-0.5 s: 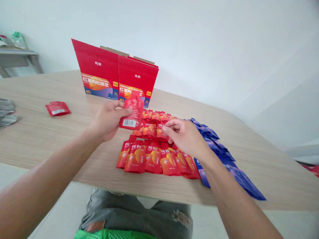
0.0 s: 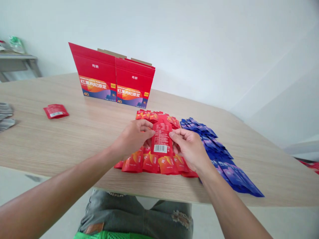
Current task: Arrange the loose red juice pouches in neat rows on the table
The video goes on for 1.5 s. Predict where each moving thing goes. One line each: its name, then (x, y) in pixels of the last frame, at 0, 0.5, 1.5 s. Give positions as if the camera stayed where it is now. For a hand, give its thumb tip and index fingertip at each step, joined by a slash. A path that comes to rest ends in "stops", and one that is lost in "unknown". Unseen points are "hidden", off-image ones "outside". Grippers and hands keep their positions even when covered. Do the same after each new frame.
red juice pouch: (161, 137) (157, 140) (173, 166)
left hand: (156, 131)/(155, 130) (161, 131)/(166, 132) (186, 163)/(184, 170)
right hand: (168, 131)/(170, 139) (158, 140)/(158, 136) (173, 184)/(182, 141)

